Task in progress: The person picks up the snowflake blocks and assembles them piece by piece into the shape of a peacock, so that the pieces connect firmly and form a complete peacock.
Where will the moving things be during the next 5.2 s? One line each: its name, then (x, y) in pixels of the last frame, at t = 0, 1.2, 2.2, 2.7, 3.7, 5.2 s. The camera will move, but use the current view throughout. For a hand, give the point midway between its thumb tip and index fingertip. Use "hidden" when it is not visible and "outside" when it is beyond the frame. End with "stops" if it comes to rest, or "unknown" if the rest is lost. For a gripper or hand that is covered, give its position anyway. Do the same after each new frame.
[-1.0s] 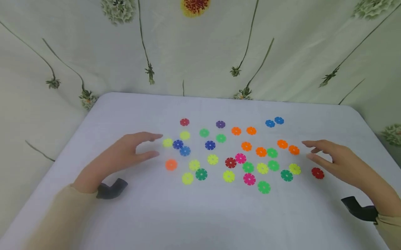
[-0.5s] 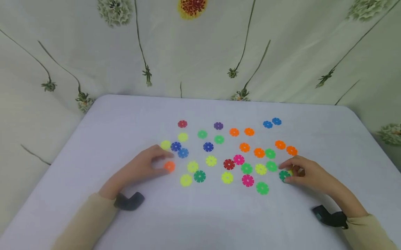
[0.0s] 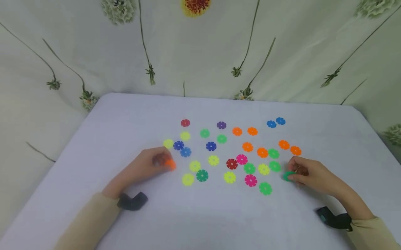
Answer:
orange snowflake block: (170, 165) (221, 189) (218, 182) (219, 185) (212, 175) (217, 185)
dark green snowflake block: (288, 176) (229, 185) (227, 190) (228, 191) (220, 182) (219, 197)
light green snowflake block: (249, 169) (249, 169) (236, 172) (230, 180) (222, 174) (225, 191)
yellow snowflake block: (264, 169) (264, 169) (264, 169) (264, 169) (263, 167) (225, 180)
left hand: (165, 163) (213, 187) (210, 182) (211, 183) (205, 177) (211, 182)
right hand: (281, 176) (220, 189) (228, 177) (220, 184) (254, 170) (217, 183)

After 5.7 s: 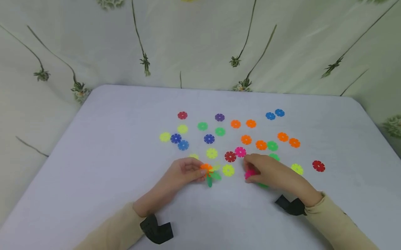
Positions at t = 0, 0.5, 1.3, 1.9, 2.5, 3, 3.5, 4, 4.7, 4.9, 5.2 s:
orange snowflake block: (206, 169) (214, 180) (214, 184) (211, 181) (215, 181) (212, 174) (214, 181) (215, 188) (215, 175) (205, 162) (157, 138)
dark green snowflake block: (209, 181) (209, 192) (208, 196) (206, 194) (210, 192) (209, 185) (206, 190) (206, 198) (215, 188) (209, 174) hidden
light green snowflake block: (216, 176) (218, 191) (217, 196) (215, 193) (218, 191) (216, 185) (214, 193) (215, 201) (222, 184) (215, 168) (166, 140)
yellow snowflake block: (215, 169) (224, 183) (222, 187) (221, 185) (223, 182) (221, 179) (221, 189) (222, 197) (185, 157) (177, 147) (165, 134)
pink snowflake block: (250, 174) (224, 172) (222, 177) (222, 174) (221, 174) (220, 171) (224, 181) (225, 186) (220, 167) (208, 153) (159, 129)
orange snowflake block: (261, 145) (261, 145) (261, 145) (261, 145) (261, 145) (261, 144) (228, 166) (219, 179) (212, 165) (200, 154) (151, 131)
left hand: (198, 171) (206, 178) (206, 181) (203, 179) (206, 178) (203, 176) (205, 179) (207, 186) (205, 176) (194, 166) (149, 142)
right hand: (238, 176) (219, 173) (216, 180) (216, 179) (215, 175) (252, 142) (223, 165) (213, 180) (229, 161) (248, 169) (256, 182)

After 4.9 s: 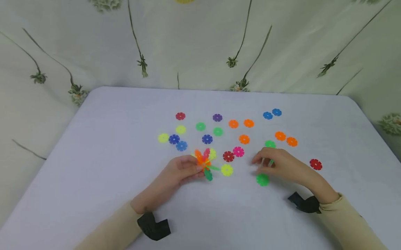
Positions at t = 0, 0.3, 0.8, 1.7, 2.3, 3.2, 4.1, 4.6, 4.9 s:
orange snowflake block: (203, 162) (155, 139) (141, 139) stops
light green snowflake block: (214, 168) (164, 141) (150, 138) stops
yellow snowflake block: (175, 148) (164, 135) (148, 133) stops
pink snowflake block: (207, 153) (157, 130) (142, 131) stops
orange snowflake block: (199, 155) (150, 132) (136, 134) stops
light green snowflake block: (263, 180) (262, 180) (261, 181) (245, 164) (225, 172) (217, 165) (215, 179) (213, 178) (199, 168)
yellow snowflake block: (184, 173) (184, 173) (184, 173) (193, 169) (215, 177) (207, 171) (207, 177) (206, 179) (191, 172)
yellow snowflake block: (227, 170) (227, 170) (227, 170) (227, 170) (227, 170) (227, 170) (213, 169) (211, 172) (196, 166)
left hand: (193, 166) (148, 143) (130, 143) (186, 170) (206, 178) (201, 173) (199, 175) (200, 177) (181, 168)
right hand: (246, 168) (254, 181) (253, 180) (235, 167) (216, 178) (212, 169) (210, 169) (207, 174) (213, 161)

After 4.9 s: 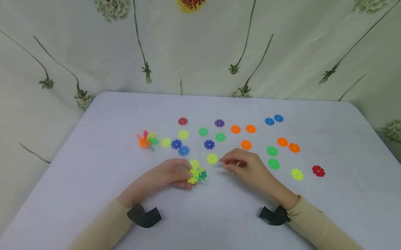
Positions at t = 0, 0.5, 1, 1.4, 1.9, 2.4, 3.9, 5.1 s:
light green snowflake block: (200, 173) (156, 168) (154, 166) stops
yellow snowflake block: (193, 177) (146, 169) stops
yellow snowflake block: (197, 171) (151, 164) (150, 158) stops
yellow snowflake block: (194, 165) (194, 165) (194, 165) (194, 163) (210, 167) (212, 169) (210, 173) (210, 170)
red snowflake block: (229, 162) (230, 162) (231, 164) (231, 161) (223, 162) (221, 162) (220, 168) (219, 171)
pink snowflake block: (240, 157) (240, 157) (240, 157) (240, 157) (240, 157) (240, 157) (240, 157) (226, 158)
left hand: (183, 172) (136, 167) (177, 160) (187, 164) (200, 167) (203, 169) (203, 171) (200, 169)
right hand: (215, 166) (223, 160) (224, 164) (222, 162) (217, 161) (215, 163) (212, 170) (216, 161)

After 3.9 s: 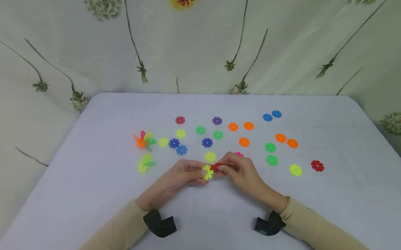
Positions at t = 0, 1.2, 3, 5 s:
red snowflake block: (216, 167) (216, 169) (217, 171) (213, 186)
pink snowflake block: (239, 154) (223, 157) (217, 163) (218, 178)
right hand: (209, 169) (213, 159) (261, 159) unknown

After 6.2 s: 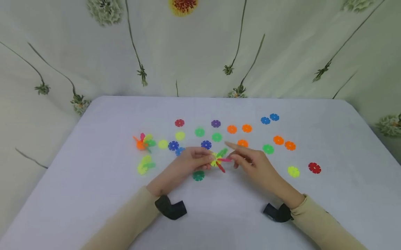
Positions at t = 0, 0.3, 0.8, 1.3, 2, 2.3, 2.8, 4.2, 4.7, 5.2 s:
yellow snowflake block: (215, 160) (207, 118) (203, 120) stops
red snowflake block: (221, 167) (212, 120) (209, 122) stops
pink snowflake block: (225, 160) (215, 116) (209, 118) stops
light green snowflake block: (222, 153) (212, 111) (206, 113) stops
light blue snowflake block: (180, 151) (180, 151) (179, 152) (179, 153) (210, 166) (213, 169) (215, 172) (213, 166) (215, 170) (211, 166)
light green snowflake block: (268, 149) (268, 149) (268, 149) (266, 152) (227, 162) (224, 166) (220, 168) (218, 170) (219, 175) (217, 171)
orange snowflake block: (242, 144) (242, 144) (242, 144) (242, 144) (242, 144) (242, 144) (242, 144) (223, 160) (222, 166) (219, 164)
left hand: (206, 156) (197, 120) (190, 119) (172, 153) (200, 165) (204, 167) (205, 170) (204, 165) (206, 168) (203, 165)
right hand: (222, 153) (245, 140) (257, 146) (259, 152) (222, 164) (218, 168) (214, 171) (214, 163) (214, 170) (259, 147)

